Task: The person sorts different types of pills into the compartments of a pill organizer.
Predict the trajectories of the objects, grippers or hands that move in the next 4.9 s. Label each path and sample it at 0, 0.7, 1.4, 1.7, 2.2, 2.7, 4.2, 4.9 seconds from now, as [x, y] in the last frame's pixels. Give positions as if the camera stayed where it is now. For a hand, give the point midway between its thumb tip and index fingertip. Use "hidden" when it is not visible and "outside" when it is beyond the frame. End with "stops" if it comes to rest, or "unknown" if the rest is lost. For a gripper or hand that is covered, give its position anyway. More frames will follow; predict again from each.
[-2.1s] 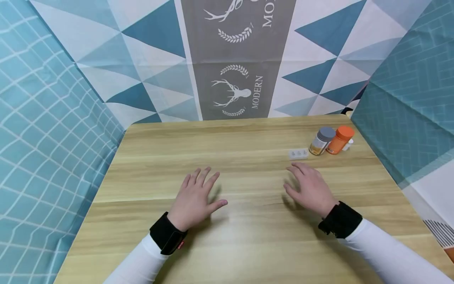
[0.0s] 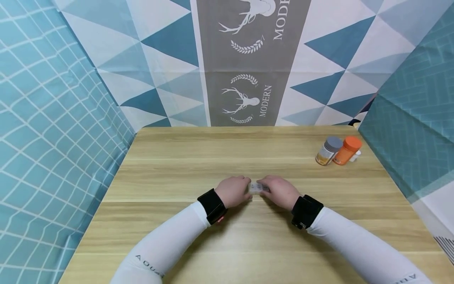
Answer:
gray pill bottle with white and yellow label: [327, 153] [327, 153] [327, 153] [327, 153] [327, 153] [327, 153] [264, 185] [252, 182]
gray bottle cap with orange inside: [334, 144] [334, 144] [334, 144] [334, 144] [334, 144] [334, 144] [273, 172] [256, 177]
left hand: [247, 193] [246, 191] [248, 178] [253, 183] [252, 180] [236, 190] [252, 183] [253, 184]
right hand: [255, 189] [252, 189] [251, 189] [251, 188] [252, 187] [305, 151] [266, 173] [245, 178]

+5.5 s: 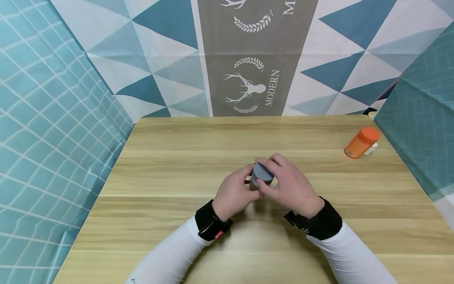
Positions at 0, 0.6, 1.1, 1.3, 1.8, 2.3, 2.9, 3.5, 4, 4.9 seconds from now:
gray pill bottle with white and yellow label: [258, 180] [259, 182] [260, 182] [260, 183] [259, 183] [256, 185] [257, 182] [255, 177] [255, 177] [242, 173]
gray bottle cap with orange inside: [263, 172] [264, 172] [264, 171] [264, 171] [264, 171] [266, 175] [279, 166] [288, 162] [283, 167] [289, 167]
left hand: [262, 181] [261, 181] [261, 181] [261, 180] [260, 180] [261, 184] [259, 181] [256, 177] [256, 176] [240, 173]
right hand: [254, 172] [254, 173] [255, 171] [254, 174] [254, 172] [256, 177] [265, 163] [280, 164] [281, 174] [259, 180]

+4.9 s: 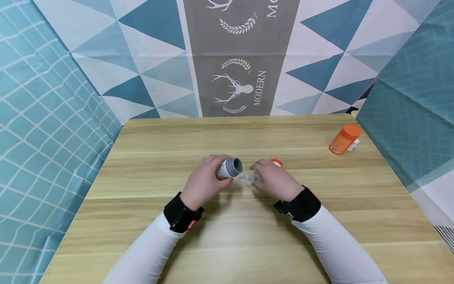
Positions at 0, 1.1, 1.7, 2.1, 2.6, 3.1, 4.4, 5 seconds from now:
gray pill bottle with white and yellow label: [229, 168] [234, 175] [236, 175] [238, 174] [241, 174] [239, 174] [240, 187] [245, 185]
left hand: [229, 170] [229, 176] [231, 175] [232, 175] [233, 171] [231, 172] [239, 188] [245, 187]
right hand: [248, 177] [247, 181] [247, 182] [248, 182] [249, 183] [249, 182] [269, 155] [264, 165]

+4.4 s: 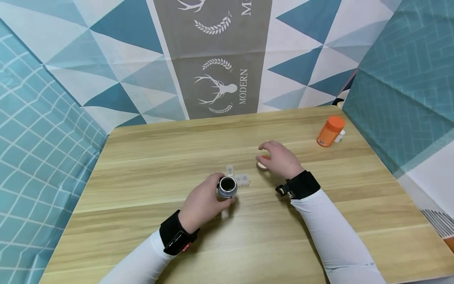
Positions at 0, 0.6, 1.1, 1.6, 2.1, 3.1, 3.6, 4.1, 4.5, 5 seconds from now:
gray bottle cap with orange inside: [262, 163] [261, 164] [252, 161] [232, 177] [233, 182] stops
right hand: [255, 155] [252, 164] [239, 163] [231, 187] [226, 189] [222, 185] [223, 184] [221, 181] [225, 185] [224, 188]

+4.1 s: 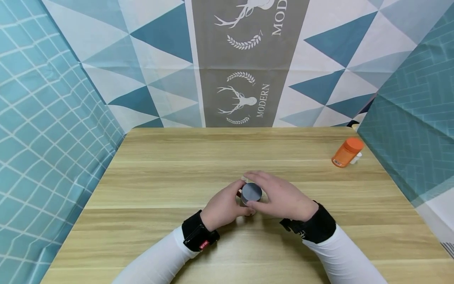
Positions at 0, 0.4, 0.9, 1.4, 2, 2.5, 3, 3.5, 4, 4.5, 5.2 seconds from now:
gray pill bottle with white and yellow label: [248, 198] [248, 200] [247, 197] [248, 200] [248, 198] [249, 200] [250, 200] [251, 201] [275, 195] [325, 163] [326, 159]
gray bottle cap with orange inside: [251, 192] [251, 192] [251, 192] [251, 193] [253, 191] [254, 194] [254, 194] [255, 194] [284, 186] [332, 153] [333, 147]
left hand: [250, 200] [251, 199] [249, 202] [250, 199] [250, 202] [251, 199] [251, 201] [252, 200] [241, 196] [223, 197] [224, 195]
right hand: [242, 191] [245, 194] [245, 198] [244, 196] [244, 196] [245, 195] [245, 195] [245, 196] [274, 186] [326, 153] [326, 144]

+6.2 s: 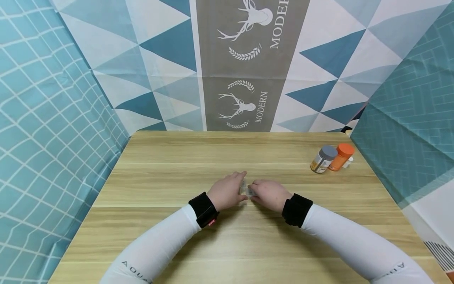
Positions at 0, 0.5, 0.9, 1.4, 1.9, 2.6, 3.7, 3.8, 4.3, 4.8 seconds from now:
left hand: [243, 185] [242, 192] [243, 197] [242, 197] [241, 198] [241, 198] [241, 197] [241, 197] [240, 195] [228, 198]
right hand: [247, 195] [248, 196] [248, 196] [247, 195] [247, 196] [249, 192] [248, 185] [249, 184] [309, 159] [343, 147]

